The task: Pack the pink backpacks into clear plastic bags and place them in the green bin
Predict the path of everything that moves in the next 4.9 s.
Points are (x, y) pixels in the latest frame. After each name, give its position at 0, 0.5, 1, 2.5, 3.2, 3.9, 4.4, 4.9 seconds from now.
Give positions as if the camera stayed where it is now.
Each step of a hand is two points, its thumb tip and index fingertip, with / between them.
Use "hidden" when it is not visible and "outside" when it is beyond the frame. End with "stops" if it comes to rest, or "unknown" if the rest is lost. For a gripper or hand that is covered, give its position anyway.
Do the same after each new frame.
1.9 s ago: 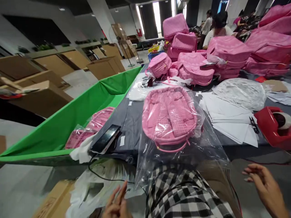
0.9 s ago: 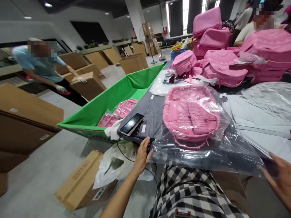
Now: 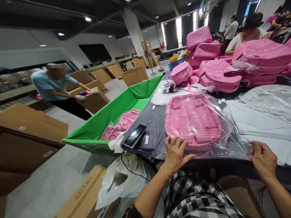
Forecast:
clear plastic bag: (198, 127) (196, 128) (194, 128) (194, 126) (194, 125) (196, 127) (188, 128) (189, 130)
left hand: (190, 152)/(185, 142) (190, 144)/(184, 146) (193, 144)/(183, 142) unknown
right hand: (251, 141)/(248, 144) (253, 140)/(249, 142) outside (228, 144)/(236, 147) (200, 146)/(207, 140) unknown

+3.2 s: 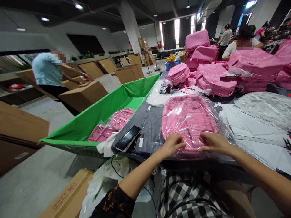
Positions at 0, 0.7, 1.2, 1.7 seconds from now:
left hand: (186, 146)/(181, 147) (171, 141)/(169, 143) (172, 144)/(166, 143) (171, 142)/(166, 143)

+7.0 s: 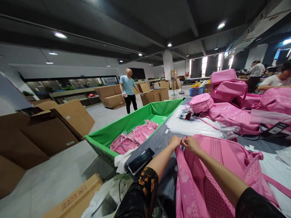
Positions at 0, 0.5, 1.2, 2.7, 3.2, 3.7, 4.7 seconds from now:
pink backpack: (218, 179) (216, 174) (221, 184) (218, 169) (215, 178) (213, 176) (214, 193)
right hand: (182, 142)/(184, 146) (183, 143)/(181, 141) unknown

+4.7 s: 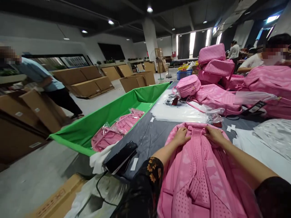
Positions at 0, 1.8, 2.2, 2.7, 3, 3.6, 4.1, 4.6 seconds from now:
pink backpack: (200, 176) (202, 172) (200, 169) (194, 156) (197, 158) (200, 168) (199, 164) (199, 164)
right hand: (206, 136)/(205, 133) (175, 127)/(173, 126) (197, 147)/(194, 139) (201, 146)/(198, 142) (194, 191)/(196, 193) (193, 143)/(190, 144) (183, 109)/(186, 112) (188, 109)/(189, 110)

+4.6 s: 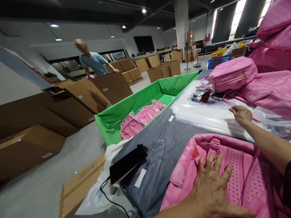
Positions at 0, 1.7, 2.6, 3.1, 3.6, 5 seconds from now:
clear plastic bag: (214, 115) outside (196, 180) (210, 143) (237, 128) outside
left hand: (259, 214)/(233, 163) outside (130, 205)/(139, 198) (156, 164)/(155, 177) (190, 135)/(191, 135) (147, 203)/(148, 214)
right hand: (229, 109)/(230, 111) outside outside unknown

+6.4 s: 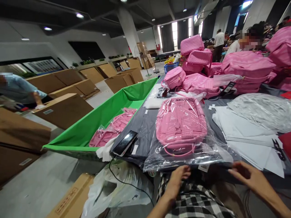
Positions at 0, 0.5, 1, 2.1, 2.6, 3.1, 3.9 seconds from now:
clear plastic bag: (184, 134) (181, 136) (182, 136) (182, 136) (181, 135) (190, 130) (188, 140)
left hand: (182, 166)/(187, 169) (208, 161)/(203, 160) (210, 160)/(208, 158) (213, 169)/(218, 169) (217, 170)/(222, 170) unknown
right hand: (228, 168)/(234, 170) (214, 149)/(209, 149) (209, 181)/(205, 174) (220, 179)/(216, 176) (226, 151)/(219, 145) (235, 144)/(230, 140) (244, 173)/(249, 176)

